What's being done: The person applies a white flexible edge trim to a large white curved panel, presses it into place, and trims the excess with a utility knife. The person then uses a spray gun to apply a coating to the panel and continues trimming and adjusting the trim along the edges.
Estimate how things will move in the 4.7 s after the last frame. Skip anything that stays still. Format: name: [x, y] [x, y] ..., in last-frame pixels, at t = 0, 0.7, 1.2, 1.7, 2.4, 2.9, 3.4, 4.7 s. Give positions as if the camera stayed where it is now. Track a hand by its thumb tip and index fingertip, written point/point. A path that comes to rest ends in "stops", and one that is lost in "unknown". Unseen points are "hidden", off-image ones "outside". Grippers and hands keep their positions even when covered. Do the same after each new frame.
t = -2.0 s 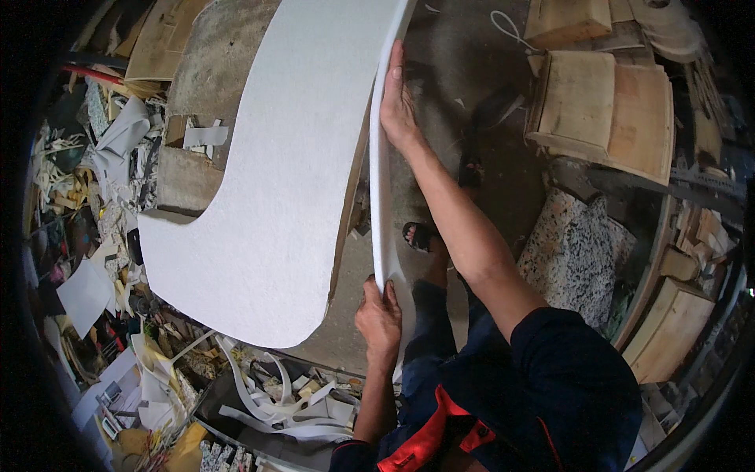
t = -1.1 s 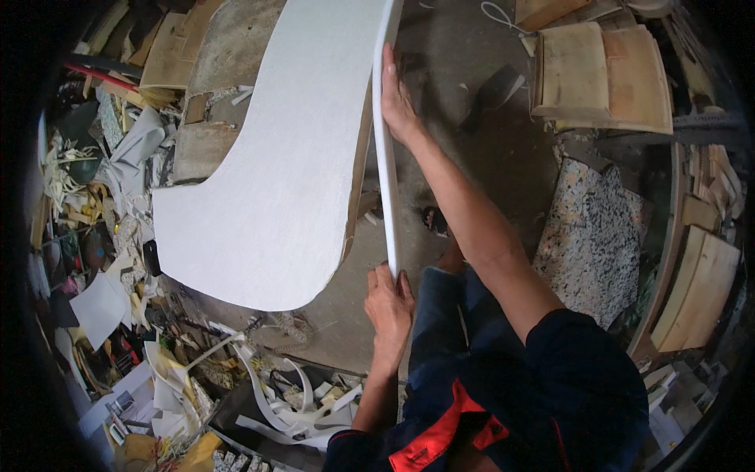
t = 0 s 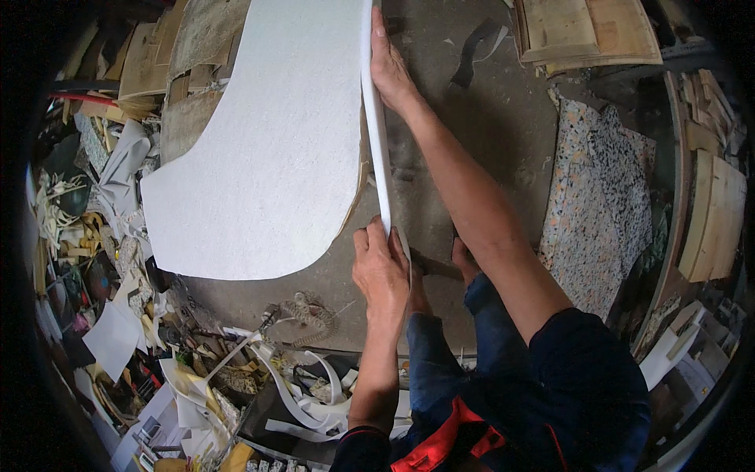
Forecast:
long white foam edge strip: [375, 130] [369, 150] [369, 178] [364, 195] [343, 238] [332, 248] [323, 250] [344, 230]
left hand: [389, 232]/[380, 219] [378, 234]/[367, 219] [373, 276]/[363, 260] [360, 272]/[352, 256] [328, 309]/[324, 296] [310, 300]/[307, 291] [278, 305]/[277, 298] [320, 331]/[326, 323]
right hand: [375, 28]/[374, 8] [379, 64]/[376, 36] [386, 125]/[381, 87] [385, 158]/[384, 114] [365, 218]/[378, 163] [362, 216]/[381, 160] [362, 238]/[383, 184] [335, 273]/[351, 252]

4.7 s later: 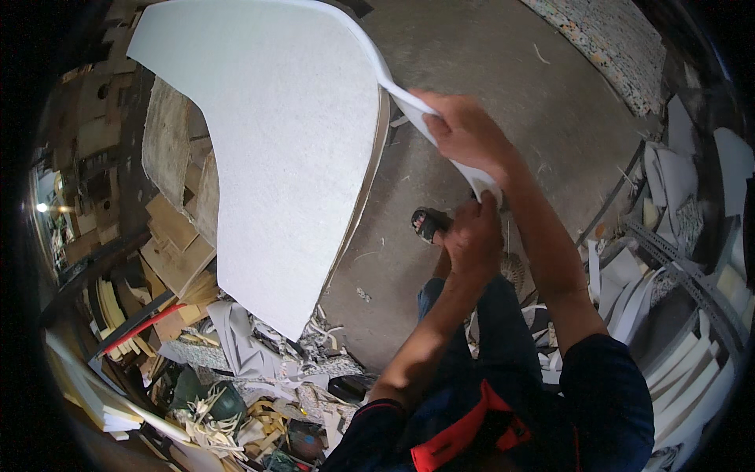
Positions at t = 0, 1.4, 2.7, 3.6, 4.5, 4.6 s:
long white foam edge strip: [387, 83] [383, 87] [387, 134] [375, 173] [361, 219] [360, 219]
left hand: [491, 219]/[486, 200] [452, 259]/[445, 245] [389, 254]/[379, 241] [365, 289]/[358, 274] [346, 304]/[334, 292] [345, 307]/[331, 295]
right hand: [424, 118]/[412, 88] [383, 47]/[353, 22] [393, 62]/[377, 32] [393, 146]/[402, 97] [368, 250]/[361, 248] [368, 250]/[358, 244]

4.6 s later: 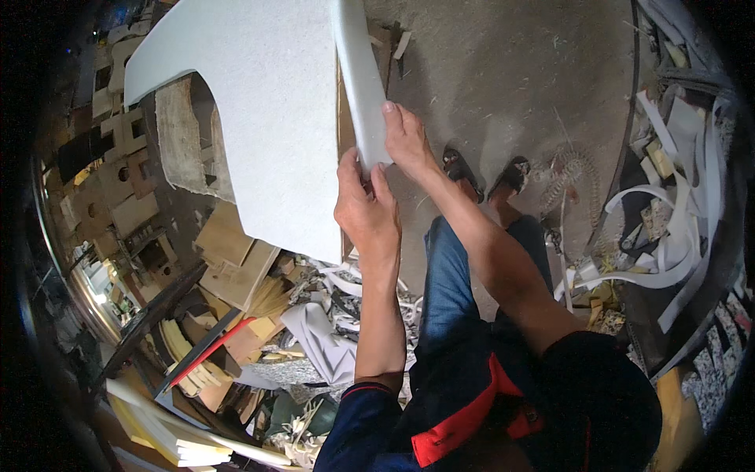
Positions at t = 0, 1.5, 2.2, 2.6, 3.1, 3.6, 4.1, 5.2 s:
long white foam edge strip: [357, 59] [353, 88] [351, 91] [349, 91] [347, 88] [341, 55] [340, 59] [342, 74]
left hand: [377, 167]/[352, 152] [318, 102]/[319, 87] [361, 113]/[315, 66] [358, 111]/[329, 60] [355, 108]/[320, 59] [352, 130]/[360, 102] [347, 141]/[365, 121] [261, 89]/[246, 50]
right hand: [388, 103]/[381, 115] [373, 112]/[360, 121] [364, 118]/[357, 120] [369, 127]/[358, 132] [361, 143]/[348, 156] [359, 147]/[353, 158] [357, 151]/[358, 164] [393, 92]/[408, 70]

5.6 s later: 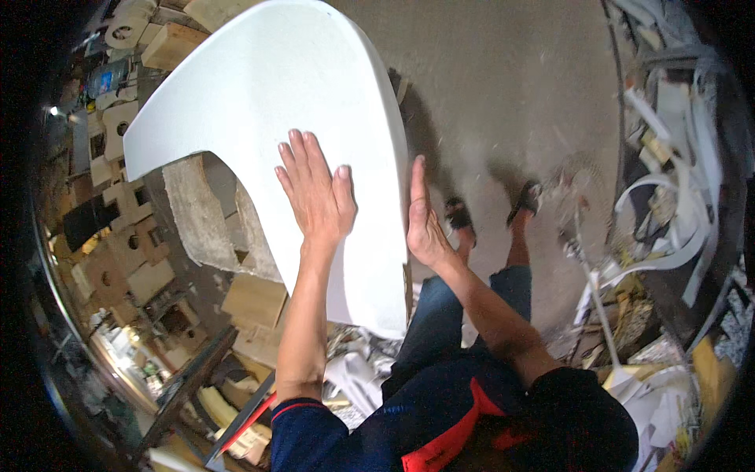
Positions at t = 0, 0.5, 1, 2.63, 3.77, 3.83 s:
long white foam edge strip: [387, 106] [341, 13] [391, 67] [406, 207] stops
metal spray gun: [571, 242] hidden hidden [573, 244] [474, 234] [468, 241]
left hand: [341, 167]/[306, 134] [354, 168]/[320, 132] [349, 154]/[317, 124] [321, 274]/[279, 247] [336, 263]/[295, 224] [337, 264]/[295, 225]
right hand: [410, 195]/[418, 156] outside [400, 131]/[416, 119] [570, 223]/[566, 230] [496, 274]/[496, 268] [483, 285]/[480, 276]

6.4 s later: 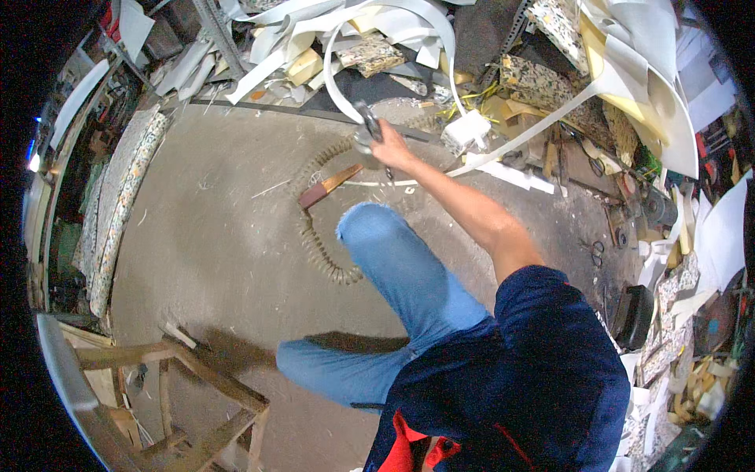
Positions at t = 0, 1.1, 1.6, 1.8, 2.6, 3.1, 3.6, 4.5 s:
metal spray gun: [369, 130] [412, 145] stops
curled white foam offcut strip: [431, 18] [431, 18] [448, 43] [418, 6] [239, 306] [216, 323] [60, 349] [136, 456]
left hand: [183, 471]/[156, 457] [354, 435]/[366, 427] [317, 410]/[312, 407] [209, 436]/[196, 429] unknown
right hand: [370, 143]/[374, 122] [408, 177]/[422, 159] [479, 145]/[483, 136] [471, 89]/[471, 83] [145, 445]/[132, 428] [116, 378]/[121, 376] [123, 407]/[126, 406] [120, 431]/[128, 435]

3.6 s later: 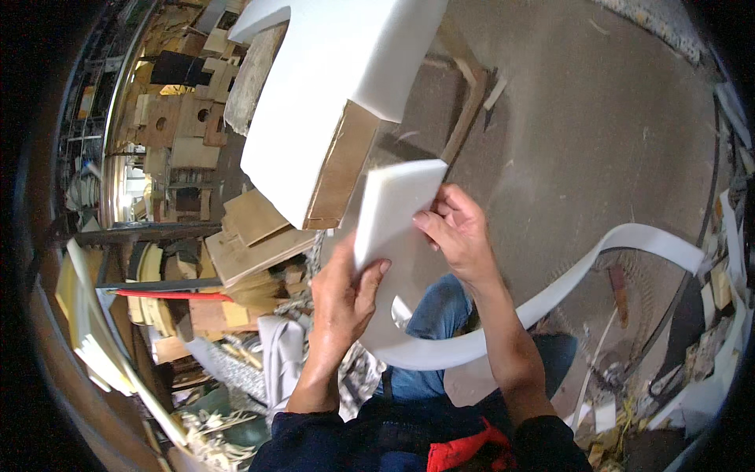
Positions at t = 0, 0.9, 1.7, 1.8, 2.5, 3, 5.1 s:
curled white foam offcut strip: [466, 348] [382, 325] [375, 324] [375, 324] [380, 320] [380, 316] [377, 309]
left hand: [378, 264]/[364, 237] [329, 229]/[311, 179] [320, 217]/[305, 174] [318, 218]/[302, 177] [324, 209]/[308, 172] [323, 213]/[305, 174] [335, 260]/[308, 232]
right hand: [416, 214]/[416, 196] [375, 181]/[373, 178] [370, 175]/[367, 176] [370, 176]/[367, 176] [388, 143]/[377, 152] [386, 140]/[373, 151] [324, 231]/[358, 123]

